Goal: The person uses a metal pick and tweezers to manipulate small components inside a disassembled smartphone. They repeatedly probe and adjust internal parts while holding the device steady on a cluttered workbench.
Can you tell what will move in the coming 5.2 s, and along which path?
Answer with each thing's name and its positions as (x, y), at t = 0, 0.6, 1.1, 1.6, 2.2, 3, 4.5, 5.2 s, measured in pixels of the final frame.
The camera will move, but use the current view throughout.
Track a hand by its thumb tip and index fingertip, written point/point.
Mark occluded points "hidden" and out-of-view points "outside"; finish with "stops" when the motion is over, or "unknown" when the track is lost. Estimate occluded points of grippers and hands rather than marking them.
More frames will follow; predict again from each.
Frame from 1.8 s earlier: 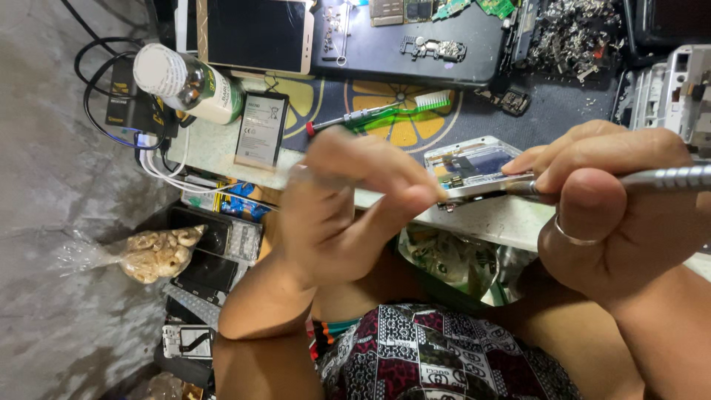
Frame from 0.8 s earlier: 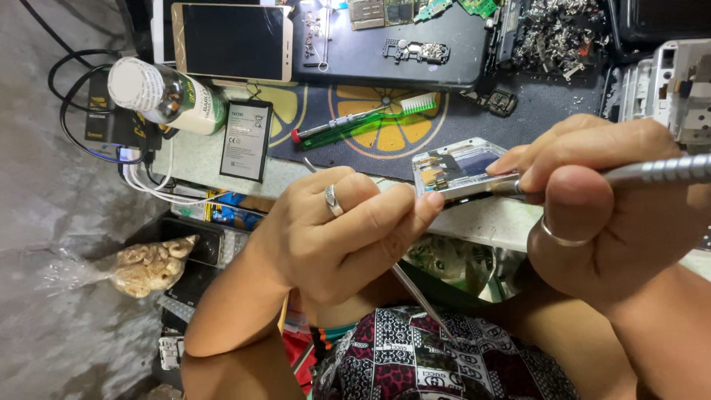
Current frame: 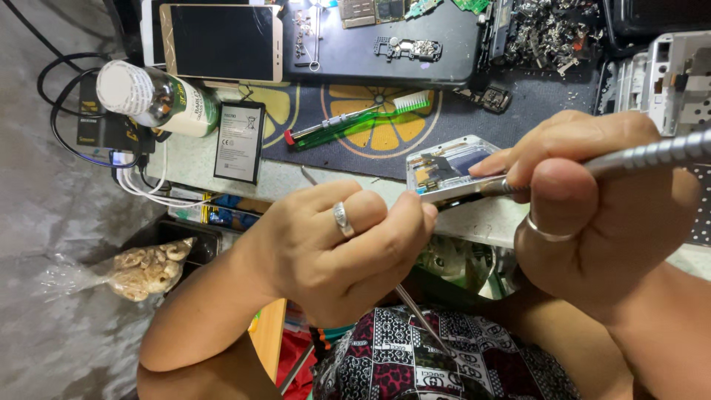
disassembled silver smartphone frame: (457, 169) (460, 171) (456, 169) (452, 168) (450, 168) (450, 170) (445, 180) (450, 183)
precision knife with ribbed silver handle: (605, 166) (609, 181) (607, 170) (604, 171) (604, 169) (611, 171) (591, 212) (595, 218)
thin metal pry pick: (391, 278) (396, 274) (377, 258) (358, 242) (351, 233) (238, 299) (332, 316) (332, 325)
left hand: (415, 234)/(424, 208) (407, 198)/(421, 196) (396, 210)/(421, 204) (408, 182)/(426, 170) (385, 182)/(403, 193) (226, 341)/(361, 203) (387, 273)/(389, 265) (394, 262)/(395, 257)
right hand: (547, 183)/(547, 162) (538, 201)/(553, 158) (538, 192)/(553, 151) (538, 189)/(554, 157) (540, 191)/(552, 158) (532, 171)/(553, 158) (508, 213)/(515, 204) (509, 215)/(526, 198)

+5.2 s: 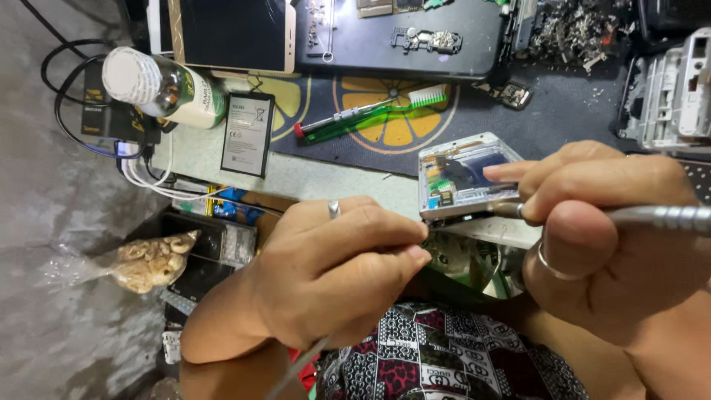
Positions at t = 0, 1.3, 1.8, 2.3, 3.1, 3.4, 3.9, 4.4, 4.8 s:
disassembled silver smartphone frame: (470, 176) (472, 172) (472, 167) (468, 173) (472, 167) (478, 169) (493, 165) stops
precision knife with ribbed silver handle: (628, 216) (641, 178) (649, 172) (643, 175) (653, 165) (654, 190) (708, 190) (680, 220) (710, 204)
thin metal pry pick: (344, 320) (339, 209) (340, 225) (346, 228) (372, 316) (389, 275) (393, 230) (394, 233) (406, 243)
left hand: (408, 257)/(411, 251) (395, 226)/(384, 220) (394, 229)/(379, 221) (378, 238)/(374, 232) (457, 266)/(418, 265) (477, 239)/(438, 226) (462, 206)/(441, 191) (466, 206)/(443, 191) (470, 209)/(458, 200)
right hand: (533, 210)/(551, 193) (560, 175)/(568, 168) (569, 171)/(581, 158) (568, 173)/(581, 160) (571, 169)/(588, 156) (580, 197)/(589, 165) (635, 220)/(673, 194) (623, 251)/(605, 182) (608, 189)/(623, 175)

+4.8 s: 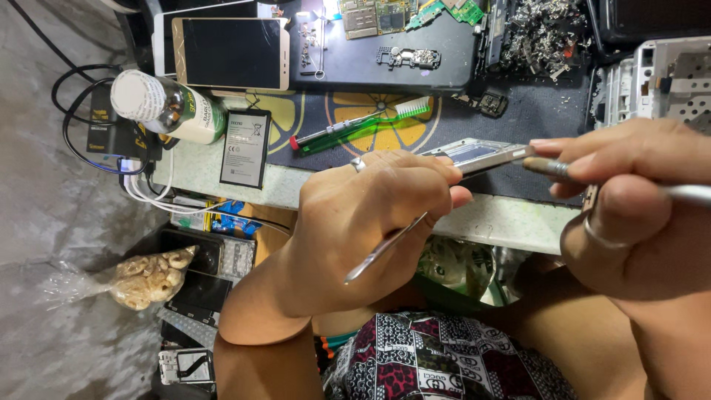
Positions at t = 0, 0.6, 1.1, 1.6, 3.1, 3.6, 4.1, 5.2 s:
disassembled silver smartphone frame: (473, 158) (480, 154) (465, 159) (459, 173) (466, 162) (454, 168) (453, 157) (456, 131)
precision knife with ribbed silver handle: (655, 189) (667, 155) (642, 156) (639, 208) (648, 205) (637, 217) (633, 196) (681, 73)
thin metal pry pick: (400, 233) (439, 232) (386, 251) (449, 259) (378, 239) (400, 292) (420, 295) (357, 156)
left hand: (455, 202)/(442, 191) (480, 204)/(459, 185) (439, 224)/(438, 209) (469, 258)/(432, 273) (468, 219)/(435, 205) (469, 246)/(438, 252) (471, 241)/(441, 244) (432, 153)/(396, 140)
right hand: (571, 180)/(586, 171) (626, 156)/(597, 161) (554, 155)/(567, 152) (555, 190)/(565, 213) (563, 187)/(566, 196) (550, 193)/(553, 210) (536, 172)/(547, 190) (606, 97)/(616, 85)

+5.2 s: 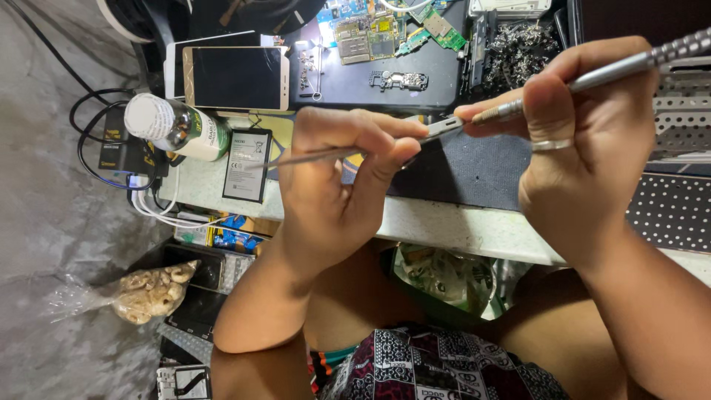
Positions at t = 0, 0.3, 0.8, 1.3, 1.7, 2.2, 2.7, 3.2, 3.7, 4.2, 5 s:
disassembled silver smartphone frame: (428, 129) (433, 131) (454, 136) (455, 118) (463, 122) (466, 127) (441, 142) (429, 142) (430, 148) (438, 143) (449, 133)
precision knife with ribbed silver handle: (600, 76) (609, 74) (627, 124) (620, 34) (622, 44) (635, 86) (599, 143) (589, 151) (587, 165) (597, 159) (601, 160)
thin metal pry pick: (344, 151) (333, 144) (380, 208) (389, 216) (383, 208) (361, 220) (344, 216) (397, 263) (346, 233) (336, 190) (335, 190)
left hand: (408, 147)/(376, 136) (405, 141)/(375, 139) (440, 201)/(397, 203) (458, 164)/(416, 156) (452, 164)/(415, 162) (449, 177)/(398, 177) (418, 194)/(385, 193) (442, 230)/(395, 241) (410, 204)/(378, 211) (406, 181)/(368, 170) (408, 175)/(364, 166)
right hand: (544, 96)/(556, 89) (559, 90)/(556, 91) (564, 126)/(585, 117) (508, 99)/(520, 83) (500, 107)/(520, 98) (523, 123)/(541, 105) (511, 155)/(541, 138) (490, 160)/(521, 142) (491, 168)/(504, 163) (495, 164)/(528, 147) (488, 159)/(515, 140)

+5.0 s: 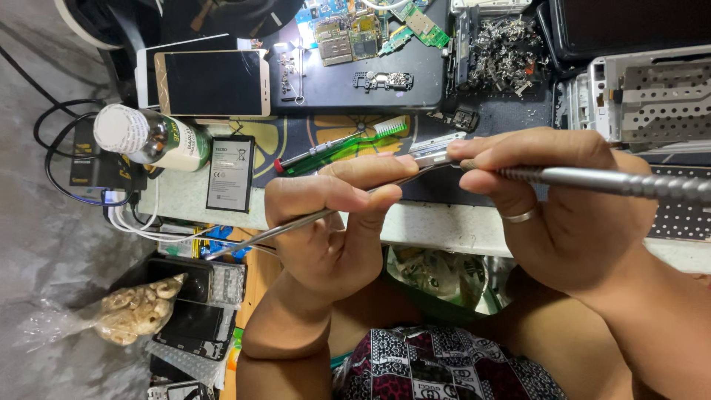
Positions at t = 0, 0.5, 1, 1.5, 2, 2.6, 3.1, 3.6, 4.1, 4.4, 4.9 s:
disassembled silver smartphone frame: (433, 150) (431, 151) (431, 153) (421, 162) (406, 164) (406, 163) (405, 165) (406, 170) (399, 176) stops
precision knife with ribbed silver handle: (589, 179) (593, 155) (589, 126) (570, 144) (561, 173) (558, 170) (552, 177) (556, 192) (555, 171) (550, 175) (549, 206)
thin metal pry pick: (317, 214) (319, 211) (319, 219) (294, 203) (332, 278) (328, 249) (304, 244) (297, 237) (292, 244) (290, 256) (294, 264)
left hand: (393, 194)/(346, 189) (393, 193)/(346, 187) (393, 198)/(348, 197) (372, 190)/(332, 185) (396, 249)/(343, 252) (382, 237)/(336, 235) (373, 225)/(331, 218) (368, 226)/(326, 217) (355, 232)/(315, 226) (356, 242)/(317, 233) (359, 246)/(318, 237)
right hand: (474, 176)/(501, 155) (486, 159)/(521, 142) (472, 156)/(492, 146) (462, 165)/(485, 152) (461, 177)/(491, 159) (464, 178)/(489, 162) (456, 183)/(485, 167) (459, 197)/(478, 181) (486, 197)/(503, 170) (482, 204)/(497, 177) (475, 220)/(487, 190)

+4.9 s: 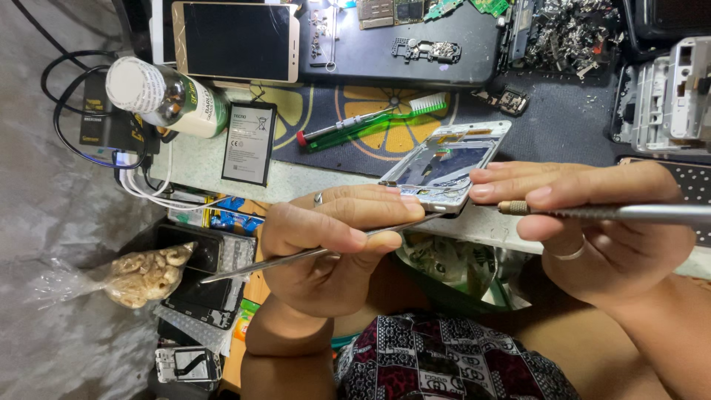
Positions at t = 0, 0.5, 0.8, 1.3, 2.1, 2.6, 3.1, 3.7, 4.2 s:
disassembled silver smartphone frame: (448, 164) (445, 163) (417, 166) (470, 148) (455, 149) (466, 149) (461, 154) (470, 154) (477, 153)
precision knife with ribbed silver handle: (628, 212) (606, 202) (560, 183) (524, 217) (498, 161) (515, 165) (510, 166) (529, 167) (531, 166)
thin metal pry pick: (322, 250) (321, 252) (266, 278) (355, 195) (370, 254) (322, 247) (375, 243) (380, 229) (386, 211)
left hand: (395, 237)/(351, 223) (392, 234)/(349, 222) (324, 258)/(272, 253) (396, 179)/(372, 172) (406, 228)/(380, 230) (362, 209)/(351, 218) (415, 214)/(392, 207) (406, 206)/(404, 200) (415, 196)/(401, 191)
right hand: (532, 219)/(547, 186) (500, 198)/(525, 170) (453, 192)/(475, 171) (419, 191)/(440, 175) (423, 177)/(442, 163) (433, 170)/(449, 163) (426, 173)/(442, 165) stops

